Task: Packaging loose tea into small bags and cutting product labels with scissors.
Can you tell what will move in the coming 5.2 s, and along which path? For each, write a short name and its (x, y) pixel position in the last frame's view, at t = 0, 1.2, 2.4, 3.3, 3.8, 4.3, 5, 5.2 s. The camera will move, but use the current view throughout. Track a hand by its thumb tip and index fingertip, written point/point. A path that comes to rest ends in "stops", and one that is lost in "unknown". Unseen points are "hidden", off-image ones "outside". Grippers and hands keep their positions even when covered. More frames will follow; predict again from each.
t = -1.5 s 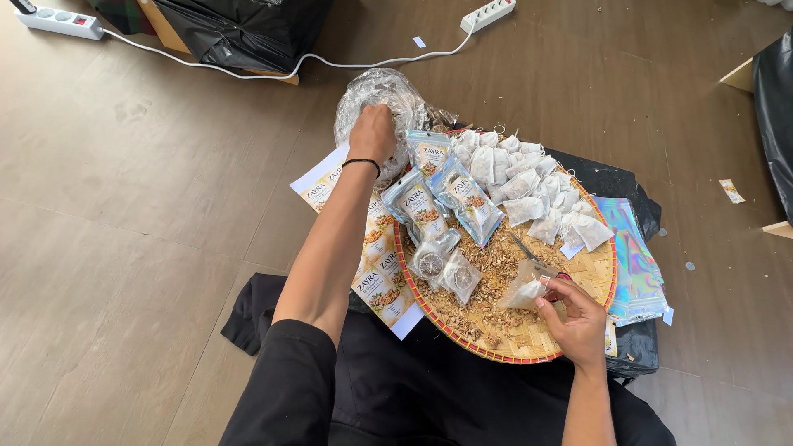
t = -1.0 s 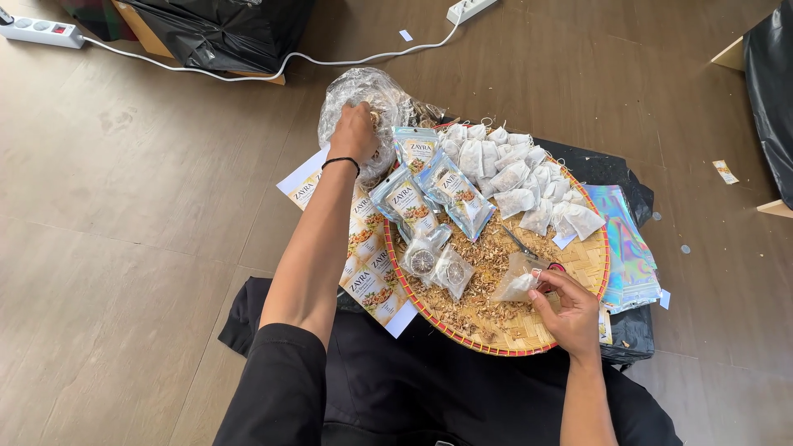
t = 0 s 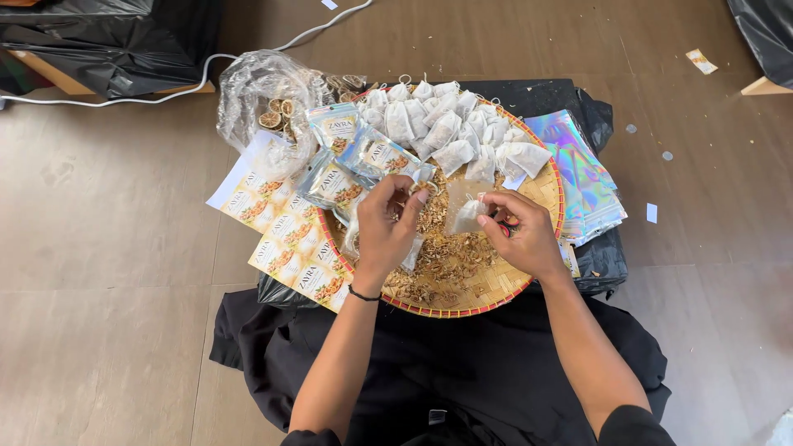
small clear pouch with tea bag: (467, 209) (467, 215) (473, 218) (469, 221) (467, 224) (468, 225) stops
dried citrus slice: (410, 192) (464, 217) hidden hidden hidden hidden hidden hidden
left hand: (421, 190)/(418, 194) (465, 226)/(464, 212) (457, 224)/(468, 229) (447, 226)/(470, 235) (444, 228)/(470, 232) (442, 226)/(470, 231) (462, 236)/(465, 219) (461, 237)/(470, 222)
right hand: (478, 215)/(480, 203) (488, 220)/(480, 215) (494, 212)/(491, 213) (487, 220)/(477, 220) (481, 230)/(471, 225) (473, 237)/(468, 223) (480, 236)/(480, 229) (478, 236)/(472, 229)

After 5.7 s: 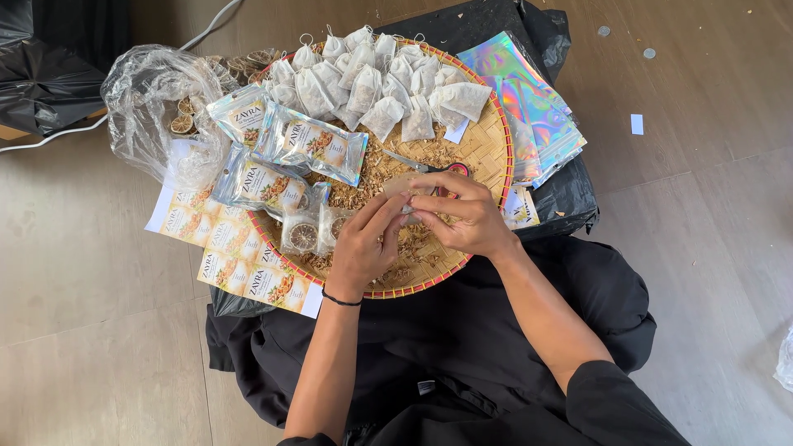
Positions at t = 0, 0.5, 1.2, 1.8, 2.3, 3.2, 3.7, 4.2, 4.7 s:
small clear pouch with tea bag: (405, 201) (408, 203) (410, 209) (410, 214) stops
left hand: (400, 215)/(409, 197) (403, 213)/(408, 206) (401, 215)/(407, 215) (393, 213)/(369, 169) (379, 213)/(406, 206) (378, 211)/(403, 211) (380, 211)/(403, 212) (399, 222)/(398, 193) (389, 211)/(399, 209)
right hand: (419, 209)/(408, 207) (424, 203)/(413, 188) (423, 198)/(420, 167) (426, 197)/(409, 205) (417, 209)/(406, 210) (418, 218)/(410, 217) (421, 220)/(410, 207) stops

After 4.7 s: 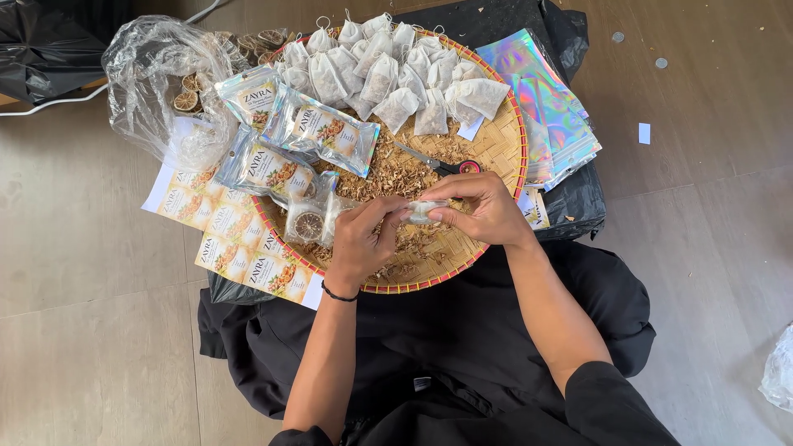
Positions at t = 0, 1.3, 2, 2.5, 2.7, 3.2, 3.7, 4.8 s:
small clear pouch with tea bag: (423, 212) (348, 204) (353, 194) (358, 199) (358, 199) (358, 199) (358, 199) hidden
printed ZAYRA label sheet: (232, 222) (232, 222) (232, 222) (248, 229) (253, 228) (240, 232) (208, 237) (325, 88)
left hand: (400, 205)/(411, 204) (354, 234)/(326, 191) (298, 201)/(281, 189) (204, 217)/(198, 238) (220, 217)/(221, 232) (212, 222)/(197, 222) (166, 240)/(133, 230) (274, 149)/(250, 135)
right hand: (433, 215)/(425, 203) (359, 195)/(352, 188) (369, 195)/(356, 186) (383, 183)/(373, 184) (387, 181)/(377, 184) (391, 180)/(381, 183) (392, 176)/(382, 179) (472, 189)/(469, 186)

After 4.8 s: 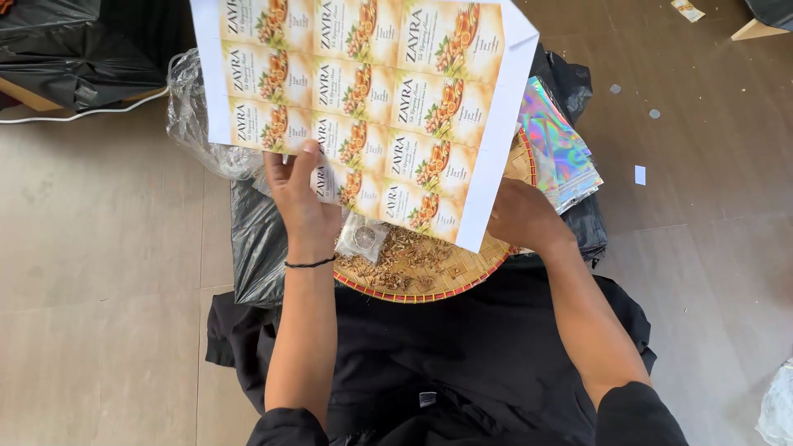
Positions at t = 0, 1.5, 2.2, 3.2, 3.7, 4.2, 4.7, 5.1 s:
printed ZAYRA label sheet: (362, 99) (356, 114) (370, 115) (415, 97) (398, 110) (393, 119) (399, 111) (394, 108)
black and red scissors: hidden (465, 180) (486, 190) (485, 187) (473, 181) (464, 197) (438, 204) (427, 215)
left hand: (308, 151)/(287, 136) (302, 147)/(296, 122) (305, 150)/(304, 123) (382, 151)/(365, 126) (375, 148)/(364, 125) (375, 149)/(359, 128) (369, 144)/(353, 115) (366, 147)/(341, 108)
right hand: (490, 204)/(486, 202) (466, 198)/(461, 185) (472, 183)/(459, 181) (449, 209)/(451, 185) (454, 190)/(451, 175) (447, 223)/(436, 194) (445, 224)/(428, 198) (447, 235)/(423, 206)

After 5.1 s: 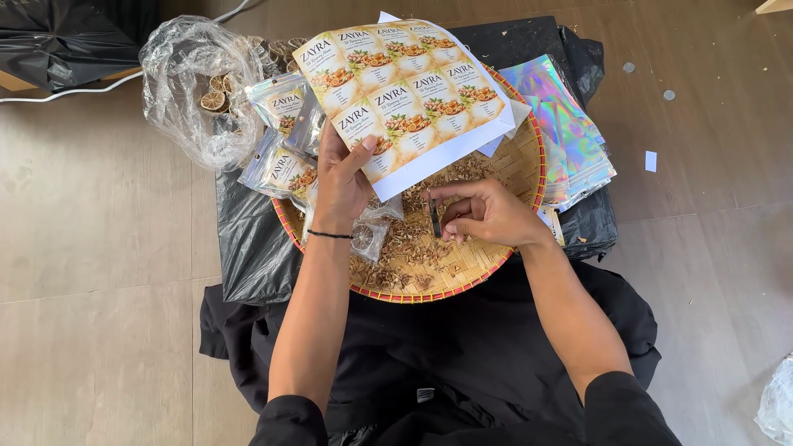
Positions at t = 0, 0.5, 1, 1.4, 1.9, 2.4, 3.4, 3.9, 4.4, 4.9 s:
printed ZAYRA label sheet: (400, 99) (403, 92) (383, 76) (389, 85) (414, 91) (416, 88) (419, 91) stops
black and red scissors: (434, 208) (442, 204) (441, 211) (448, 205) (443, 196) (443, 189) (444, 191) stops
left hand: (372, 141)/(346, 100) (371, 141)/(339, 101) (359, 134)/(323, 101) (370, 135)/(338, 101) (396, 140)/(378, 123) (406, 156)/(381, 114) (413, 159)/(384, 115) (410, 159)/(381, 117) (409, 159)/(381, 122) (413, 163)/(385, 124)
right hand: (454, 229)/(430, 199) (448, 222)/(438, 194) (452, 240)/(443, 229) (459, 234)/(451, 229) (456, 218)/(449, 220) stops

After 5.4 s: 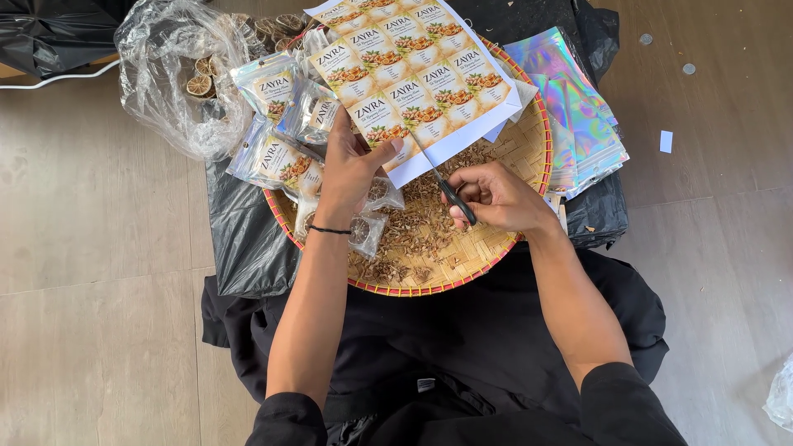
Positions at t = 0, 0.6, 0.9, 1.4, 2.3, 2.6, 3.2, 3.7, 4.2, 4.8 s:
printed ZAYRA label sheet: (414, 74) (417, 77) (415, 78) (420, 82) (428, 80) (423, 82) (421, 84) (420, 84) (422, 87) (424, 91)
left hand: (402, 135)/(375, 102) (405, 138)/(378, 103) (407, 138)/(380, 103) (411, 144)/(384, 105) (408, 139)/(393, 117) (399, 127)/(394, 126) (396, 133)/(393, 123) (397, 130)/(397, 139) stops

